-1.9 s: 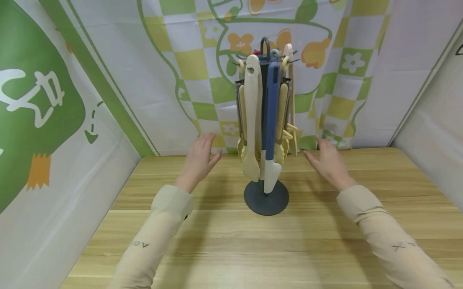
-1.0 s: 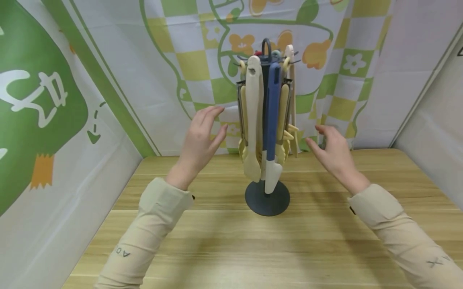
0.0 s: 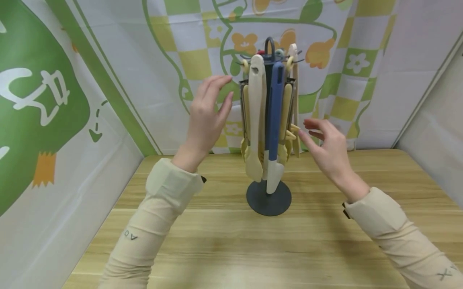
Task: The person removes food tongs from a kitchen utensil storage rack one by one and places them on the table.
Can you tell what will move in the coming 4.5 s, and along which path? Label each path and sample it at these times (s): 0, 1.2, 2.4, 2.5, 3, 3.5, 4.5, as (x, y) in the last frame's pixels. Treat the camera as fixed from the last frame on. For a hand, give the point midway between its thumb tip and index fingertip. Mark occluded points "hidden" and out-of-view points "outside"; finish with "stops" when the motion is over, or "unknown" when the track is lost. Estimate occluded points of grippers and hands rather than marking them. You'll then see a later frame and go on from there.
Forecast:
yellow and steel tongs: (287, 113) (287, 113) (286, 113) (286, 113) (289, 113) (291, 113) (299, 112)
left hand: (226, 86) (235, 66) stops
right hand: (293, 127) (281, 131) (278, 132) (278, 132) (282, 133) (283, 131) (290, 129)

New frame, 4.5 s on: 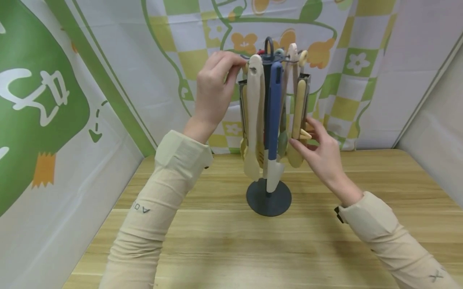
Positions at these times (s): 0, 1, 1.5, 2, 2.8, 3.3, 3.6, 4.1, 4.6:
yellow and steel tongs: (300, 112) (309, 124) (316, 132) (325, 139) (331, 147) (335, 152) (338, 156) (342, 162) (346, 172)
right hand: (290, 129) (301, 139) (308, 145) (317, 150) (324, 155) (329, 158) (331, 161) (333, 165) (335, 172)

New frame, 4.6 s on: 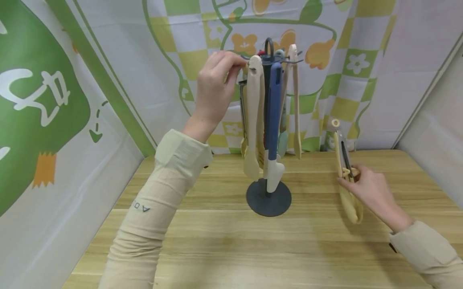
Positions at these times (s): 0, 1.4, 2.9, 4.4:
yellow and steel tongs: (346, 173) (348, 191) (346, 202) (344, 204)
right hand: (335, 173) (338, 191) (335, 204) (332, 204)

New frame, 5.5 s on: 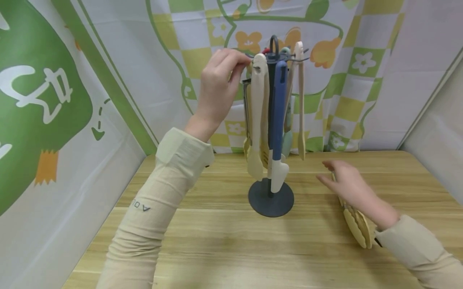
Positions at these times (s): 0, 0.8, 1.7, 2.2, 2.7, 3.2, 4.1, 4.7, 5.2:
right hand: (311, 167) (291, 160) (274, 160) (270, 161) (267, 161) (268, 164) (272, 167) (272, 166) (276, 163)

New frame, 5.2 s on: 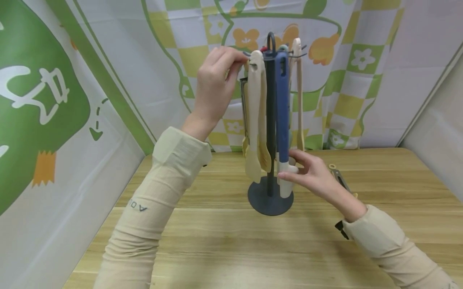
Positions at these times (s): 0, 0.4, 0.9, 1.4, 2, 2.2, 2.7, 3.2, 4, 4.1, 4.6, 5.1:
blue tongs with white tips: (284, 128) (286, 129) (298, 136) (310, 139) (320, 142) (324, 144) (334, 146) (345, 145) (364, 143) (367, 143) (376, 145) (382, 156)
right hand: (275, 161) (276, 162) (286, 168) (295, 170) (307, 170) (310, 171) (321, 172) (332, 172) (353, 166) (356, 165) (364, 165) (371, 172)

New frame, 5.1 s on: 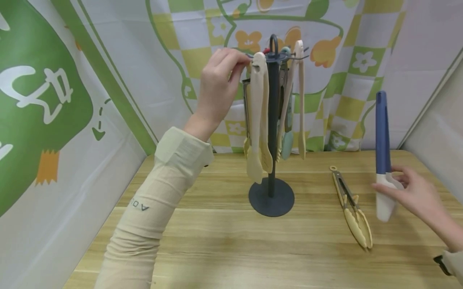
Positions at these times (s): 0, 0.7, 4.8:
blue tongs with white tips: (383, 158) (383, 172) (379, 212)
right hand: (372, 174) (374, 185) (371, 219)

